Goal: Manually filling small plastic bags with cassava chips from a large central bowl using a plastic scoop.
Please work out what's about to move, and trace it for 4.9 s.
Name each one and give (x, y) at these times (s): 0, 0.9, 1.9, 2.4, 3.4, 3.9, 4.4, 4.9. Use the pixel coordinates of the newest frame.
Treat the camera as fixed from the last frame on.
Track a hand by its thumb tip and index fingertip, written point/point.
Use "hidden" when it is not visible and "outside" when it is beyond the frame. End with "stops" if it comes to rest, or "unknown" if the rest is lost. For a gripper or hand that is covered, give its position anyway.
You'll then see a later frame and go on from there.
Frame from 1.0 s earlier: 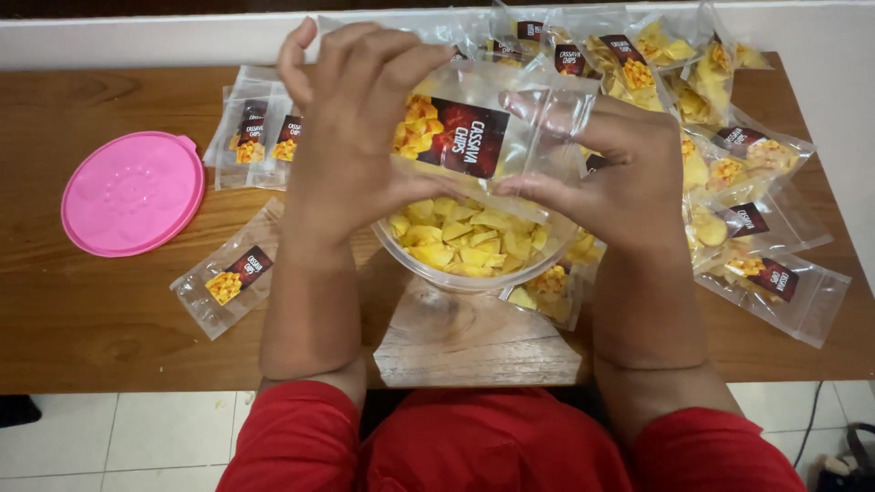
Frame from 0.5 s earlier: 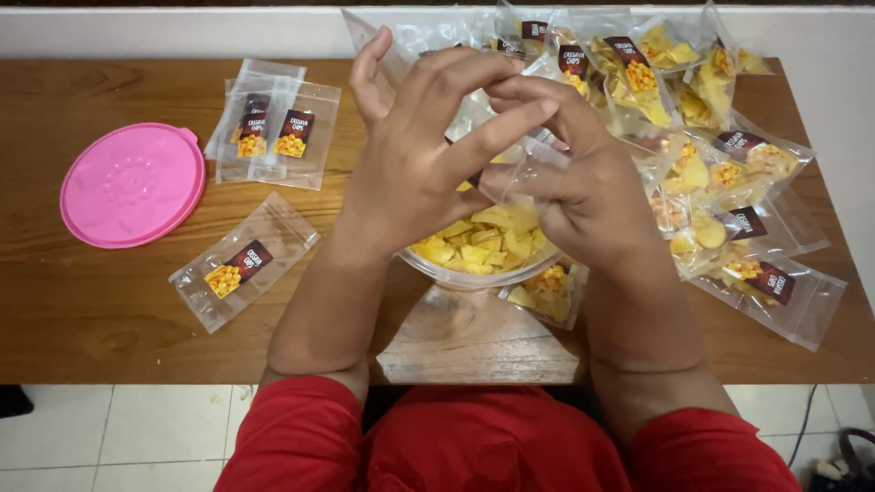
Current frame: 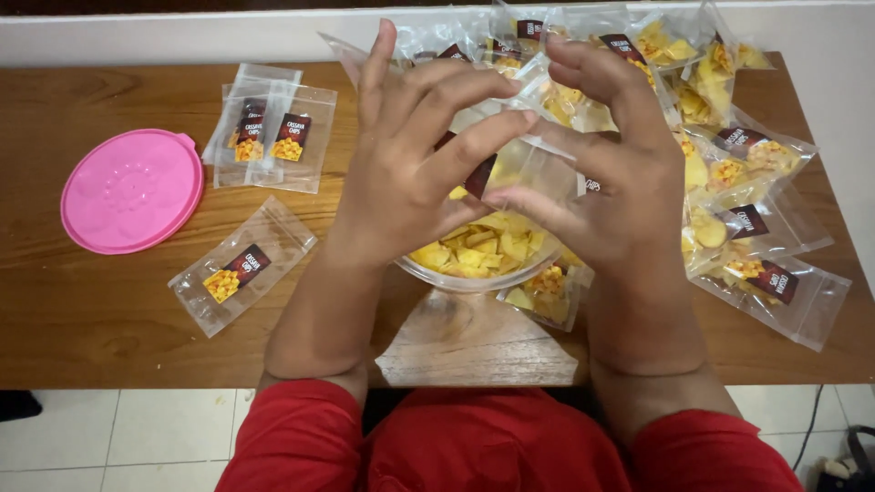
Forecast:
clear cassava chips bag: (492, 161) (356, 132) (306, 172) (353, 130) (402, 125) (404, 114) (429, 113) (433, 118)
handful of yellow cassava chips: hidden hidden hidden (489, 161) (509, 77) (501, 64) (503, 78) (509, 97)
left hand: (534, 189)/(528, 116) (389, 178)/(296, 66) (371, 228)/(205, 83) (407, 197)/(311, 76) (432, 201)/(389, 79) (451, 189)/(396, 56) (472, 178)/(419, 58) (476, 181)/(422, 64)
right hand: (481, 198)/(511, 119) (477, 201)/(492, 178) (494, 238)/(446, 194) (500, 195)/(497, 143) (518, 78)/(556, 63) (539, 50)/(554, 19) (491, 84)/(503, 58) (501, 110)/(524, 71)

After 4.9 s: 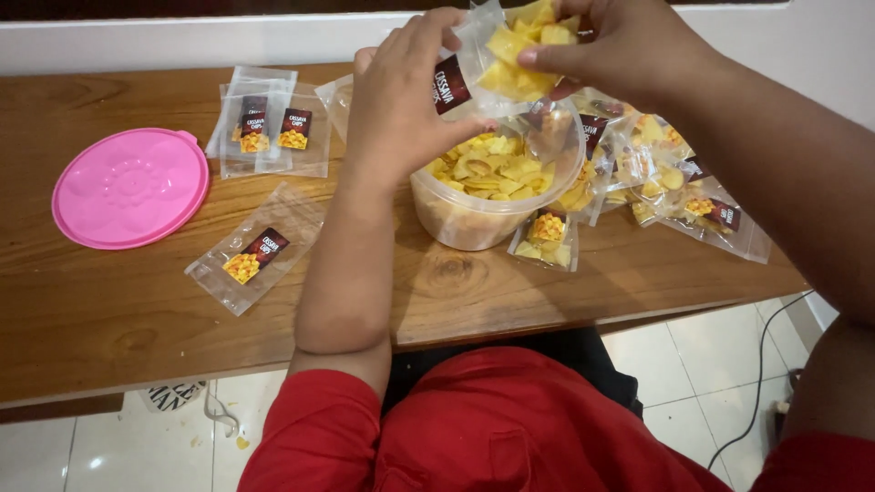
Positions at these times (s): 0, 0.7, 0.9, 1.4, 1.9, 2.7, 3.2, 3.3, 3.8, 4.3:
clear cassava chips bag: (465, 71) (468, 72) (463, 71) (308, 58) (313, 49) (482, 85) (546, 117) (553, 116) (579, 128) (551, 114)
handful of yellow cassava chips: (524, 52) (499, 57) (479, 58) hidden hidden hidden hidden hidden hidden hidden
left hand: (499, 126)/(459, 23) (501, 121)/(465, 23) (502, 116)/(460, 18) (283, 2)/outside (366, 24)/outside (450, 58)/(474, 36) (537, 84)/(544, 74) (546, 91)/(561, 71) (580, 109)/(584, 54) (516, 89)/(522, 59)
right hand: (523, 59)/(532, 34) (507, 50)/(525, 43) (516, 43)/(506, 31) (501, 55)/(502, 73) (464, 160)/(447, 112) (542, 65)/(533, 66) (584, 80)/(584, 78) (562, 91)/(572, 84) (559, 104)/(574, 103) (546, 150)/(553, 50)

